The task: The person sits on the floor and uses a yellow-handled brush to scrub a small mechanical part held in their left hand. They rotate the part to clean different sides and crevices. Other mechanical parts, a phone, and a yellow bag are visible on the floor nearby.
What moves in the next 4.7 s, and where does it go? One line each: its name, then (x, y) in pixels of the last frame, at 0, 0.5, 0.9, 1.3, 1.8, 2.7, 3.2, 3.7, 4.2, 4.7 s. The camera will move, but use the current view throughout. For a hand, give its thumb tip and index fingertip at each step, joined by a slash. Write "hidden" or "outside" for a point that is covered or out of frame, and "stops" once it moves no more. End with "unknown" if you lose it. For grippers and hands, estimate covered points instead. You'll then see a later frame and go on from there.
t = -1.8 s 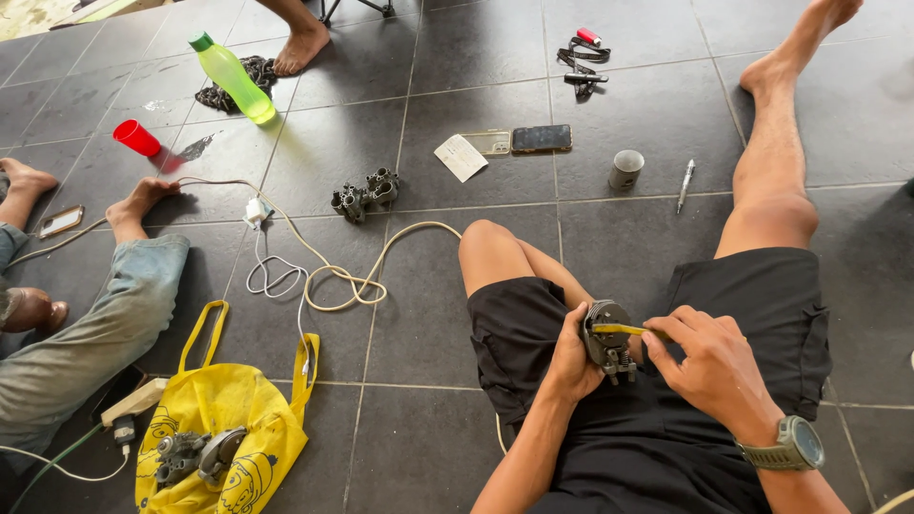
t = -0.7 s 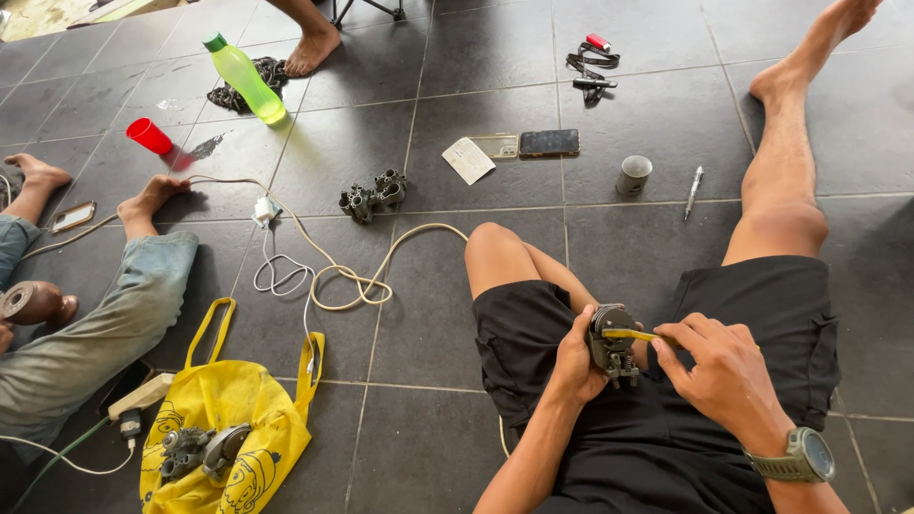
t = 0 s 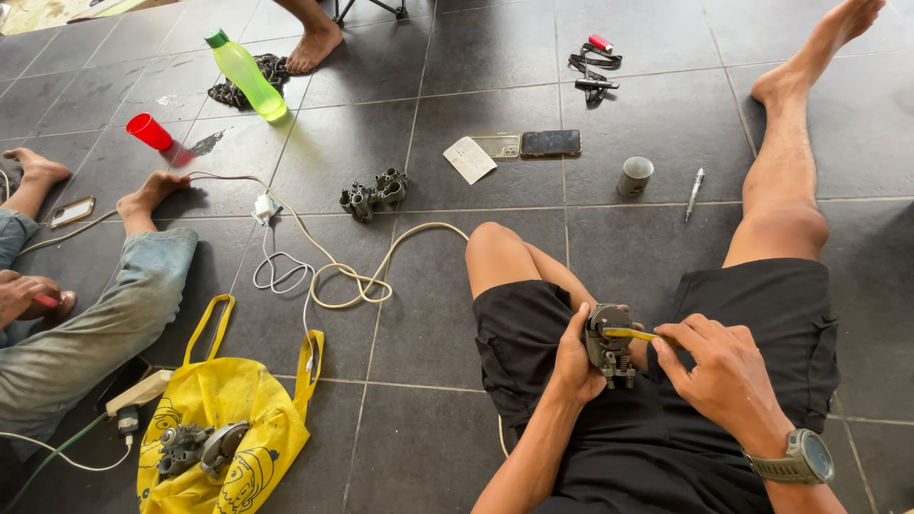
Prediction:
left hand: (586, 302)/(630, 309) (587, 302)/(627, 307) (590, 303)/(629, 307) (587, 302)/(624, 304) (584, 302)/(624, 322) (583, 301)/(639, 329) (588, 301)/(639, 326) (589, 304)/(635, 317) (580, 306)/(620, 314) (581, 306)/(630, 314)
right hand: (660, 345)/(658, 334) (662, 343)/(662, 332) (658, 344)/(658, 338) (665, 335)/(664, 330) (661, 331)/(661, 324) (656, 343)/(653, 335) (655, 340)/(653, 332) (650, 336)/(658, 329) (655, 326)/(665, 327) (657, 328)/(664, 326)

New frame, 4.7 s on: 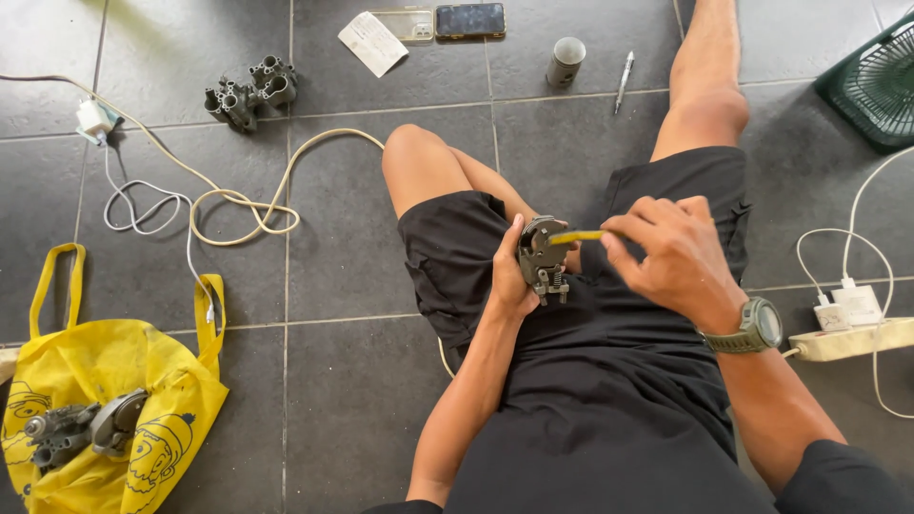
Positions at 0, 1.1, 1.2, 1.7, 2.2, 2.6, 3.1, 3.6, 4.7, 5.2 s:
grey metal mechanical part with round plate and spring: (543, 257) (540, 256) (539, 255) (546, 251) (544, 250) (543, 256) (552, 248) (541, 249) (542, 235) (540, 239)
yellow-handled brush: (604, 234) (608, 233) (604, 238) (609, 230) (611, 230) (605, 234) (596, 243) (574, 234) (560, 230) (555, 238)
left hand: (517, 215)/(567, 218) (515, 222)/(556, 217) (520, 220)/(561, 221) (524, 215)/(561, 227) (519, 214)/(556, 223) (520, 214)/(570, 234) (522, 210)/(563, 225) (508, 206)/(566, 206) (513, 222)/(542, 209) (515, 217)/(544, 209)
right hand: (602, 232)/(609, 230) (603, 233)/(611, 229) (595, 241)/(604, 237) (601, 229)/(614, 227) (612, 232)/(611, 225) (610, 239)/(604, 231) (598, 248)/(594, 242) (562, 263)/(557, 230) (524, 251)/(562, 203) (521, 248)/(556, 214)

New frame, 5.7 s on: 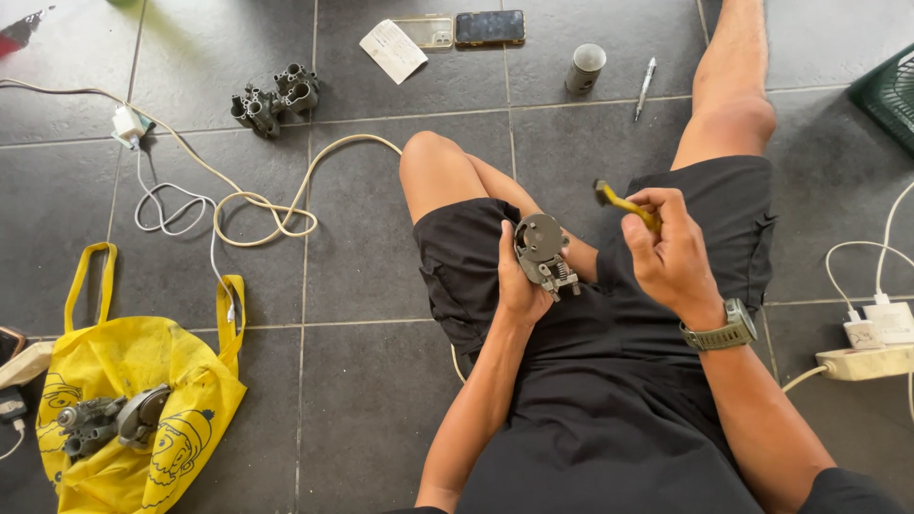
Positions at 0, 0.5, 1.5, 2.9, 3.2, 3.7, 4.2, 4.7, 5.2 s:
yellow-handled brush: (637, 211) (630, 223) (616, 245) (621, 238) (627, 234) (608, 243) (628, 235) (622, 237) (641, 224)
left hand: (501, 218)/(549, 232) (504, 224)/(561, 233) (515, 223)/(555, 211) (518, 223)/(551, 213) (519, 222)/(549, 212) (519, 225)/(560, 210) (510, 220)/(564, 224) (506, 217)/(557, 247) (503, 216)/(561, 237)
right hand: (630, 218)/(634, 203) (619, 227)/(623, 214) (593, 248)/(604, 242) (597, 241)/(610, 236) (604, 236)/(617, 231) (579, 249)/(596, 243) (603, 238)/(617, 233) (597, 239)/(608, 234) (623, 220)/(633, 219)

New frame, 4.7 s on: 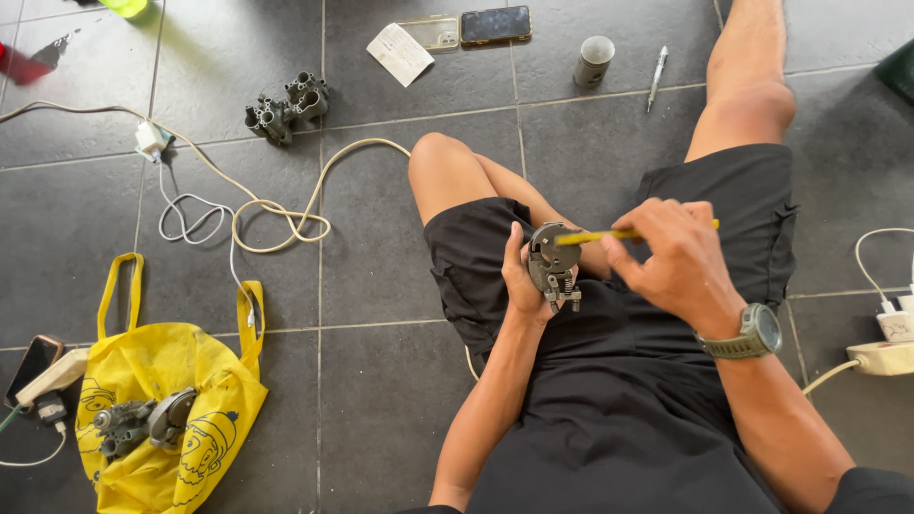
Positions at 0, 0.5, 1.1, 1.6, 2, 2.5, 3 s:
grey metal mechanical part with round plate and spring: (554, 264) (551, 264) (542, 257) stops
yellow-handled brush: (631, 233) (651, 219) (636, 223) (638, 222) (645, 219) (637, 217) (617, 228)
left hand: (513, 217)/(565, 245) (510, 215)/(568, 235) (507, 225)/(559, 216) (503, 226)/(556, 218) (502, 225)/(554, 213) (513, 220)/(567, 219) (524, 219)/(561, 229)
right hand: (606, 236)/(616, 231) (632, 216)/(642, 214) (621, 224)/(622, 216) (623, 224)/(624, 216) (638, 221)/(639, 214) (619, 225)/(630, 218) (598, 241)/(608, 233)

